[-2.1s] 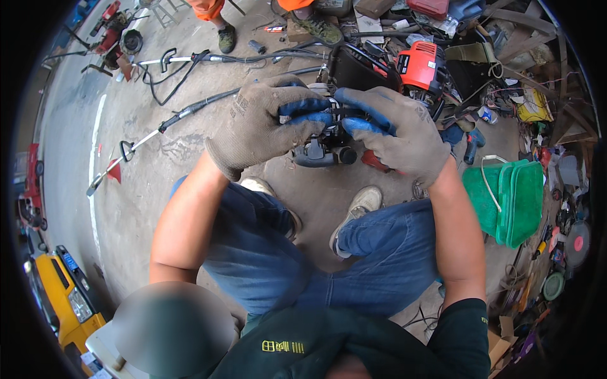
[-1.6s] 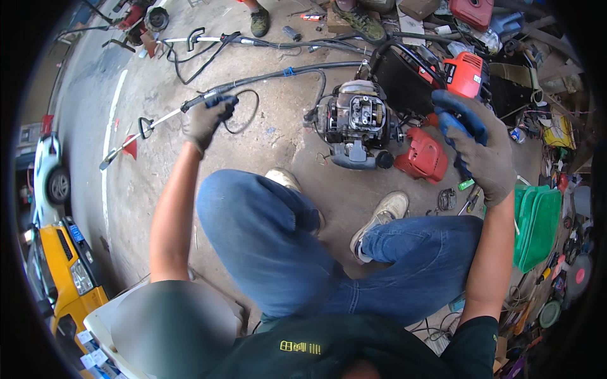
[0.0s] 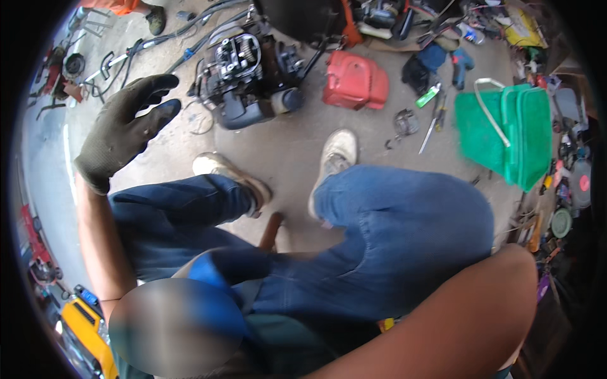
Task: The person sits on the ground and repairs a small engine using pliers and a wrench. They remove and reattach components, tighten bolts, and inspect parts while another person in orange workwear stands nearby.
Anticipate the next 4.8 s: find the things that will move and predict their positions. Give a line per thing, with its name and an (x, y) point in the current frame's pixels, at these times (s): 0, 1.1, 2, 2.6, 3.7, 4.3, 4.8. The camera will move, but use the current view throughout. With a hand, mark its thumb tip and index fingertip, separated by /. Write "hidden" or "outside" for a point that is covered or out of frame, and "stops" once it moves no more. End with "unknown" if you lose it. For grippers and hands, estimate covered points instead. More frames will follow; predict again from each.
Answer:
left hand: (176, 106)/(176, 80) (171, 109)/(172, 80) (187, 123)/(180, 92) (255, 190)/(255, 156) (265, 199)/(267, 166) (264, 212)/(267, 182) (267, 212)/(269, 181)
right hand: (286, 292)/(284, 277) (304, 279)/(300, 268) (305, 264)/(302, 256) (300, 152)/(318, 136) (259, 54)/(267, 55) (288, 145)/(297, 118) (293, 137)/(297, 103)

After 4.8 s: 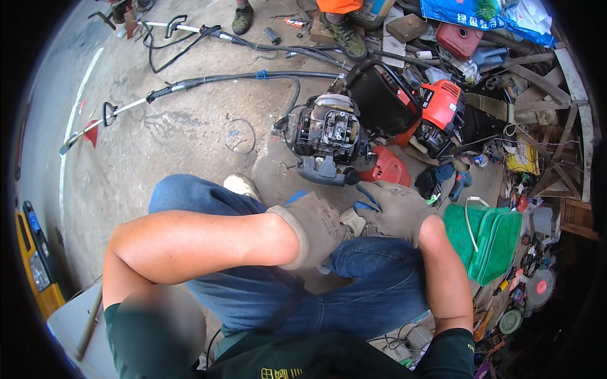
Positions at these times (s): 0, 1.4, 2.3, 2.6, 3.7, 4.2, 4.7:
left hand: (323, 255)/(329, 232) (321, 256)/(327, 231) (318, 253)/(323, 229) (319, 254)/(323, 229) (319, 253)/(321, 232) (318, 251)/(320, 227) (316, 248)/(317, 224)
right hand: (361, 211)/(365, 186) (358, 214)/(362, 197) (359, 212)/(364, 196) (358, 213)/(364, 197) (359, 212)/(365, 198) (348, 164)/(345, 143) (395, 107)/(377, 112)

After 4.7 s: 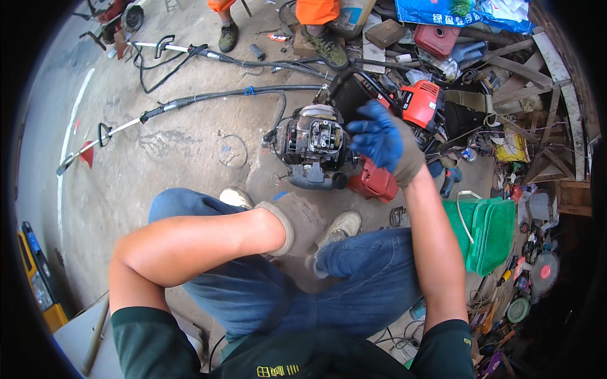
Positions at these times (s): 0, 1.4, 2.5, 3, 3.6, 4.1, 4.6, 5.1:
left hand: (311, 249)/(311, 227) (307, 221)/(309, 192) (310, 230)/(314, 204) (308, 230)/(314, 205) (308, 235)/(316, 209) (306, 235)/(311, 210) (306, 238)/(314, 212) (298, 236)/(312, 211)
right hand: (376, 111)/(360, 117) (374, 175)/(374, 154) (384, 176)/(383, 164) (365, 167)/(361, 160) (350, 145)/(343, 146) (342, 142)/(335, 143) (362, 203)/(366, 196) (325, 255)/(333, 245)

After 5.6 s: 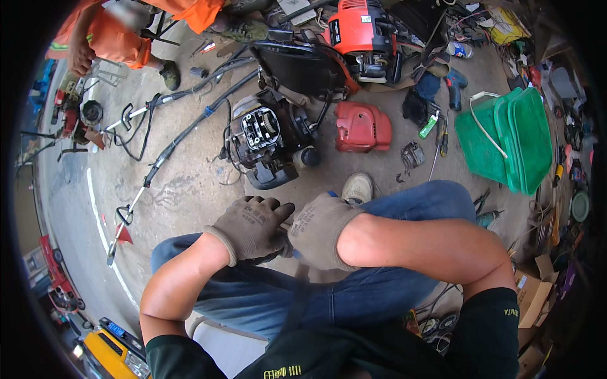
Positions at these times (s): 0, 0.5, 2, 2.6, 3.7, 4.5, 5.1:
left hand: (283, 239)/(288, 208) (280, 235)/(287, 203) (274, 242)/(289, 206) (281, 263)/(291, 228) (247, 247)/(257, 197) (255, 228)/(246, 184) (270, 231)/(263, 185)
right hand: (310, 249)/(315, 239) (315, 257)/(313, 249) (308, 255)/(316, 242) (337, 158)/(334, 140) (310, 158)/(299, 150) (406, 198)/(403, 197) (406, 204)/(405, 207)

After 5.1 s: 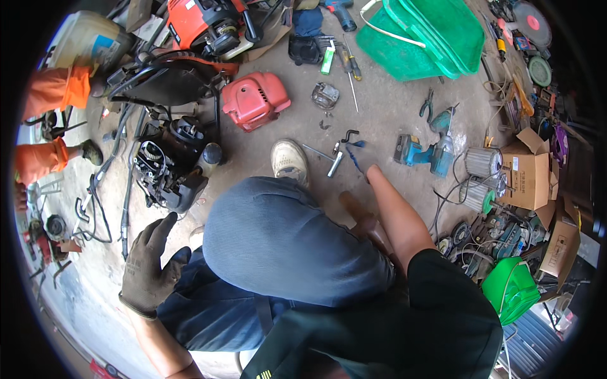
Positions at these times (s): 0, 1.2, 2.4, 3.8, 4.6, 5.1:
spark plug: hidden hidden (93, 214) (118, 202) (125, 204) (127, 202)
left hand: (192, 254)/(169, 215) (184, 259)/(169, 221) (115, 244)/(97, 199) (115, 231)/(116, 187) (127, 230)/(115, 189) (136, 224)/(110, 198)
right hand: (347, 146)/(349, 149) (316, 153)/(318, 152) (96, 200)/(92, 213) (128, 203)/(123, 196) (133, 205)/(128, 208) (135, 191)/(130, 193)

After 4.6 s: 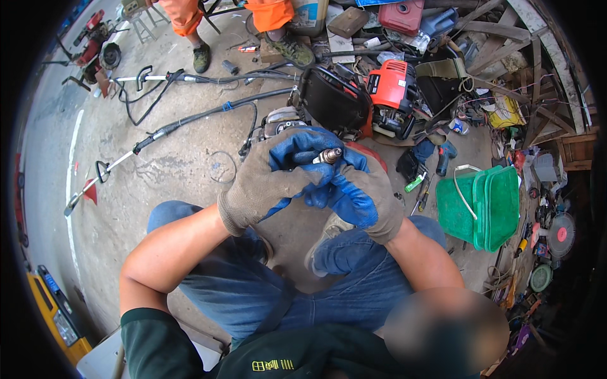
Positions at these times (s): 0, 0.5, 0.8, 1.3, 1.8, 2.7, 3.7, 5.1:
spark plug: (327, 156) (320, 154) (311, 150) (314, 162) (319, 154) hidden hidden hidden
left hand: (323, 172)/(330, 141) (310, 172)/(316, 138) (302, 172)/(308, 132) (301, 178)/(313, 143) (305, 164)/(309, 148) (255, 135)/(253, 133) (265, 142)/(264, 139) (271, 141)/(264, 144)
right hand: (332, 165)/(310, 156) (336, 158)/(320, 151) (343, 159)/(333, 136) (337, 176)/(333, 155) (343, 172)/(335, 143) (360, 147)/(355, 129) (348, 153)/(347, 137) (347, 161)/(342, 142)

